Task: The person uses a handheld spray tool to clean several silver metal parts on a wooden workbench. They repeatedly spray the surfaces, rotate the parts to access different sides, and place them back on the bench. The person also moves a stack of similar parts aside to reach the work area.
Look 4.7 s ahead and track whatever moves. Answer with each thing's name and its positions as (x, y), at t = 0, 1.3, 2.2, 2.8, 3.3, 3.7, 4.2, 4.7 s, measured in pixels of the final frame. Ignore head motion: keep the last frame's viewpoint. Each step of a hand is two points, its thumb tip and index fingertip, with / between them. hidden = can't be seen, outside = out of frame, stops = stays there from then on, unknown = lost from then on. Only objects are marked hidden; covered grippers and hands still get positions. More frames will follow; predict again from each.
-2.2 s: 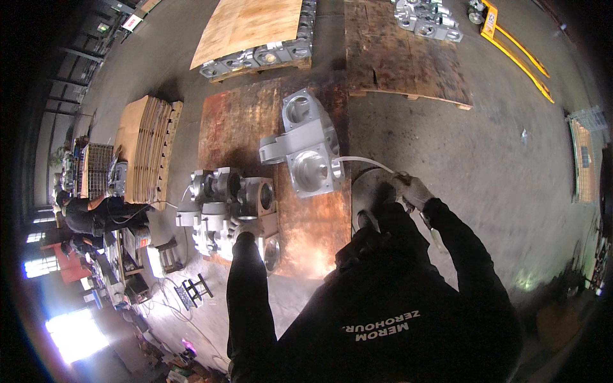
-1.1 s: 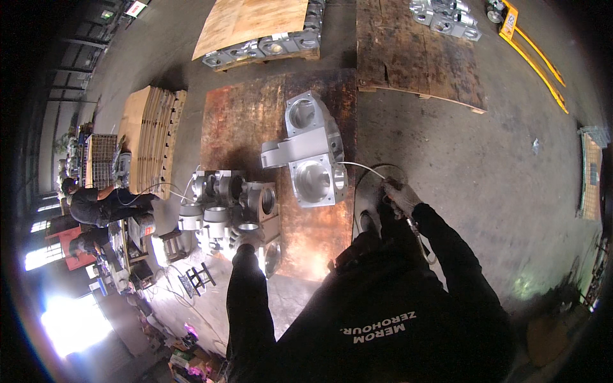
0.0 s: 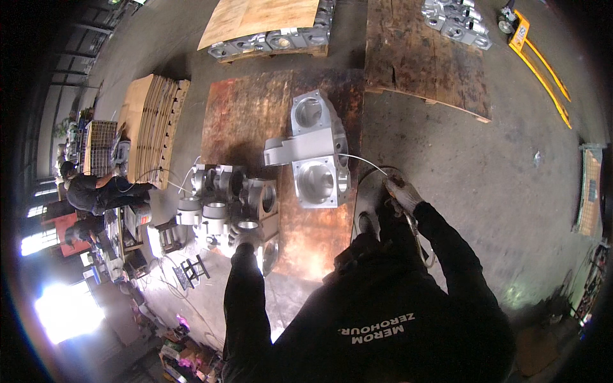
air spray gun with long curved nozzle: (394, 180) (396, 154) (405, 147) (393, 142) (399, 153) (396, 154) (401, 159) (396, 157)
left hand: (262, 241)/(230, 222) (260, 238)/(244, 235) (263, 238)/(235, 227) (261, 243)/(228, 231) (260, 242)/(231, 235) (258, 238)/(231, 232) (257, 239)/(233, 234) (257, 240)/(235, 236)
right hand: (389, 182)/(391, 192) (393, 153)/(394, 166) (396, 144)/(398, 153) (384, 141)/(388, 157) (391, 152)/(396, 167) (389, 155)/(394, 167) (393, 159)/(395, 168) (388, 156)/(394, 170)

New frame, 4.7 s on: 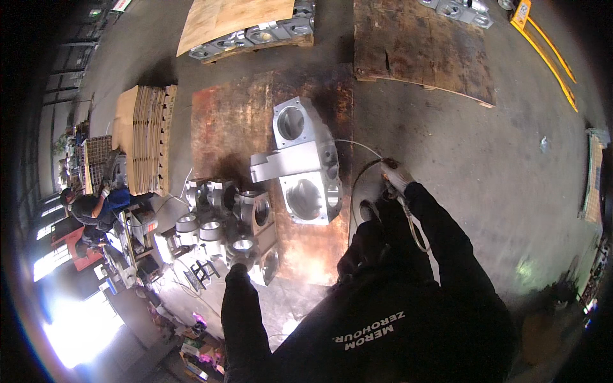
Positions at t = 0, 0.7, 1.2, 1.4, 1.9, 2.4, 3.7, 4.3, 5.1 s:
air spray gun with long curved nozzle: (389, 163) (388, 187) (402, 205) (403, 206) (393, 205) (399, 214) (391, 226) (406, 216) (373, 144)
left hand: (255, 253)/(234, 250) (255, 257)/(238, 250) (260, 251)/(238, 237) (261, 245)/(250, 237) (260, 247)/(235, 236) (261, 245)/(232, 235) (258, 243)/(233, 233) (269, 238)/(250, 232) (354, 261)/(344, 258)
right hand: (379, 164)/(387, 176) (383, 190)/(387, 204) (397, 204)/(403, 216) (396, 205)/(402, 218) (389, 206)/(394, 216) (393, 212)/(398, 222) (387, 223)/(391, 232) (398, 218)/(402, 222) (369, 153)/(370, 148)

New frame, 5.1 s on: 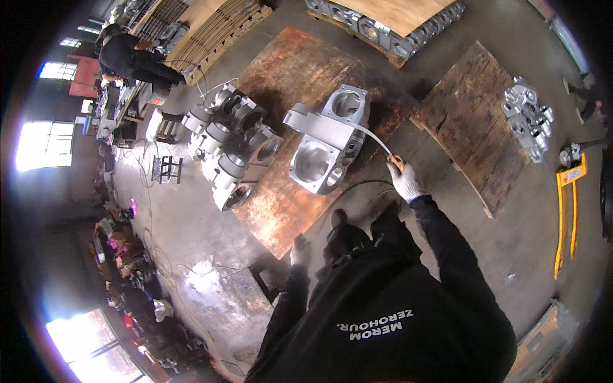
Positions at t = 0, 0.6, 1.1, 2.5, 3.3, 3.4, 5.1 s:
air spray gun with long curved nozzle: (396, 162) (404, 177) (415, 181) (456, 164) (473, 154) (466, 156) (464, 121)
silver metal casting with two bores: (328, 135) (328, 135) (328, 135) (356, 148) (369, 141) (367, 142) (258, 54)
left hand: (308, 242)/(301, 235) (307, 224)/(301, 213) (289, 166)/(286, 161) (304, 140)/(314, 141) (339, 148)/(343, 154) (335, 146)/(342, 152) (238, 53)/(236, 49)
right hand: (389, 165)/(391, 163) (397, 183)/(401, 180) (414, 177)/(416, 177) (454, 165)/(456, 156) (468, 160)/(468, 155) (468, 162)/(468, 157) (459, 123)/(459, 123)

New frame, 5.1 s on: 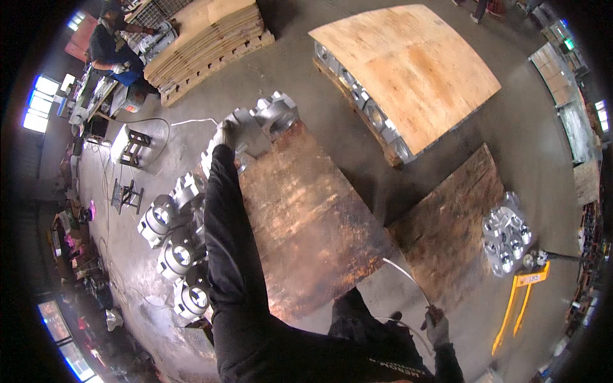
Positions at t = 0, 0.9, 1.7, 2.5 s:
air spray gun with long curved nozzle: (433, 314) (438, 346) (481, 357) (499, 352)
left hand: (226, 125)/(224, 118) (326, 268)/(320, 264) (404, 253)/(403, 245) (444, 253)/(443, 256)
right hand: (427, 315)/(427, 312) (431, 345)/(442, 346) (482, 354)/(483, 356) (499, 348)/(501, 348)

